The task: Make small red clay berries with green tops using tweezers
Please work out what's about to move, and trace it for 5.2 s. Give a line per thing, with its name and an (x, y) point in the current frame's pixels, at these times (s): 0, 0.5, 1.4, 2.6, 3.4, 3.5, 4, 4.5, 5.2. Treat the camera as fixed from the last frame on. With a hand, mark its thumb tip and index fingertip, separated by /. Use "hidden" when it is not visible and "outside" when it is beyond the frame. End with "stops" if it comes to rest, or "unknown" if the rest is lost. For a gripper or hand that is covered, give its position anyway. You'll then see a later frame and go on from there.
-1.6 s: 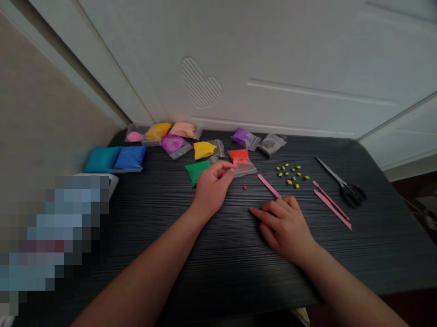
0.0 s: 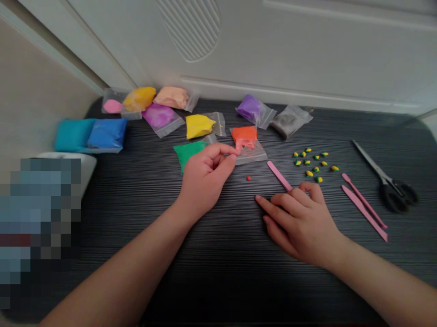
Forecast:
right hand: (269, 222)/(256, 202) (271, 215)/(261, 194) (269, 219)/(259, 195) (271, 217)/(267, 209) (269, 216)/(266, 207) (271, 213)/(267, 205) (275, 226)/(266, 214) stops

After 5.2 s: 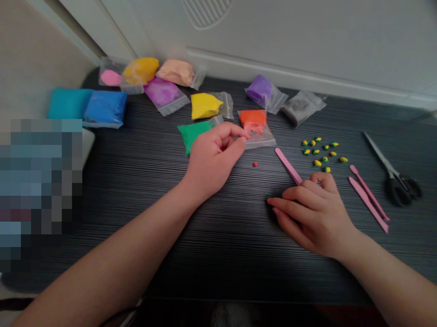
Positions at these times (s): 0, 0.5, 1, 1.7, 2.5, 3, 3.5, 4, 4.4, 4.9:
left hand: (244, 140)/(250, 141) (244, 140)/(250, 141) (244, 141)/(250, 141) (244, 141)/(250, 141) (244, 140)/(250, 141) (244, 140)/(250, 141) (244, 140)/(250, 142) (246, 140)/(250, 141) (246, 141)/(250, 141) (256, 152)/(255, 150)
right hand: (280, 212)/(270, 201) (282, 207)/(272, 195) (279, 209)/(268, 193) (282, 206)/(272, 188) (286, 207)/(276, 192) (286, 198)/(280, 188) (283, 197)/(277, 189) (284, 197)/(276, 188) (285, 200)/(276, 191) (348, 188)/(343, 178)

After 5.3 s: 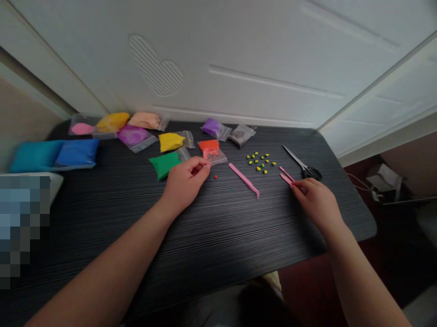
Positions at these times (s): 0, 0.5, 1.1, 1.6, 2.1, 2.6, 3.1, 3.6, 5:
pink curved tweezers: (245, 180) (245, 180) (245, 180) (245, 180) (245, 180) (245, 180) (245, 180) (245, 180) (253, 167)
flat pink clay knife: (291, 184) (288, 190) (234, 197) (233, 197) (232, 197) (232, 197) (236, 203) (266, 203) hidden
left hand: (211, 168)/(212, 168) (210, 166)/(212, 169) (208, 164)/(212, 165) (207, 165)/(212, 165) (207, 165)/(212, 166) (208, 165)/(212, 166) (207, 164)/(211, 166) (210, 173)/(213, 170) (213, 180)/(212, 175)
right hand: (294, 188)/(293, 186) (288, 193)/(291, 192) (241, 206)/(240, 200) (241, 206)/(239, 200) (240, 204)/(238, 200) (240, 207)/(239, 205) (244, 213)/(242, 210) (271, 215)/(268, 205) (244, 176)/(245, 172)

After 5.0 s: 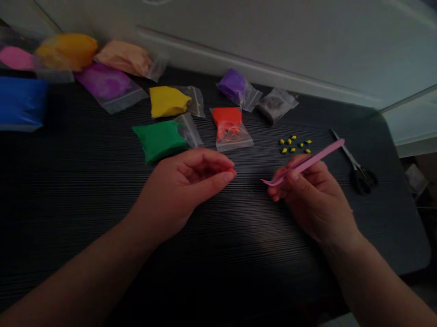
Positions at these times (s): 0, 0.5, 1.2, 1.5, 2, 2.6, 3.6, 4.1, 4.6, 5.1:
pink curved tweezers: (305, 164) (310, 184) (308, 193) (308, 192) (309, 190) (308, 194) (308, 198) (284, 193) (284, 209) (284, 209)
flat pink clay knife: hidden hidden (325, 217) (325, 217) (325, 217) (325, 217) (325, 217) (325, 217) (326, 210) (316, 182)
small red clay ball: (231, 171) (224, 162) (227, 166) (227, 164) (227, 166) (227, 165) (226, 165) (227, 164) (227, 165) (221, 154)
left hand: (234, 177)/(232, 168) (225, 166)/(227, 156) (228, 171)/(229, 160) (228, 169)/(230, 159) (229, 167)/(231, 160) (229, 169)/(231, 161) (227, 168)/(233, 160) (229, 168)/(233, 160) (229, 169)/(231, 161) (220, 160)/(222, 150)
right hand: (286, 177)/(287, 170) (272, 201)/(270, 190) (266, 202)/(264, 194) (265, 201)/(264, 193) (269, 202)/(268, 196) (267, 203)/(264, 195) (268, 204)/(265, 194) (291, 219)/(286, 196) (327, 223)/(330, 204) (316, 196)/(314, 185)

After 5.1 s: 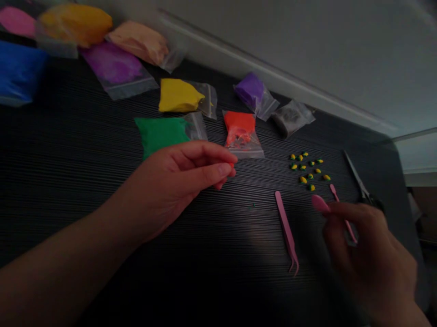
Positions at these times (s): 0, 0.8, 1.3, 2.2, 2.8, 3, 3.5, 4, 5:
flat pink clay knife: (328, 211) (278, 207) (276, 205) (278, 207) (276, 207) (278, 207) (273, 207) (288, 207) (296, 203)
small red clay ball: (231, 166) (222, 156) (223, 157) (225, 159) (224, 158) (225, 160) (223, 157) (225, 159) (237, 188)
left hand: (229, 173)/(233, 162) (217, 161)/(226, 152) (216, 160)/(225, 153) (217, 164)/(226, 156) (218, 164)/(227, 156) (219, 164)/(227, 156) (217, 163)/(227, 155) (220, 165)/(228, 156) (234, 196)/(243, 189)
right hand: (324, 224)/(324, 211) (289, 213)/(283, 204) (287, 214)/(283, 206) (286, 213)/(285, 208) (286, 214)/(283, 210) (285, 213)/(285, 209) (283, 215)/(284, 212) (293, 214)/(293, 207) (300, 212)/(298, 202)

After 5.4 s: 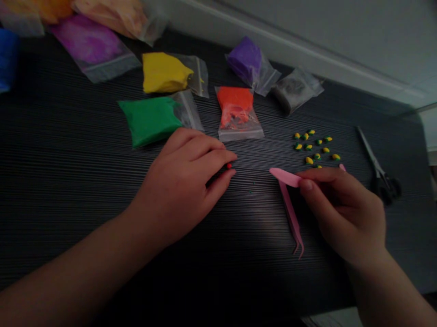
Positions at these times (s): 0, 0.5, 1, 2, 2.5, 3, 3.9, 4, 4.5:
flat pink clay knife: (298, 182) (297, 193) (293, 199) (310, 186) (319, 184) (317, 179) (310, 178) stops
left hand: (231, 175)/(243, 164) (262, 205)/(270, 185) (264, 210)/(272, 197) (258, 208)/(266, 203) (265, 202)/(265, 199) (252, 199)/(260, 192) (241, 203)/(253, 191) (244, 203)/(258, 187) (243, 206)/(256, 187)
right hand: (301, 190)/(298, 180) (300, 202)/(297, 187) (297, 207)/(293, 193) (314, 193)/(314, 185) (325, 191)/(321, 180) (325, 187)/(320, 177) (318, 186)/(314, 175) (316, 187)/(313, 176) (317, 188)/(311, 179)

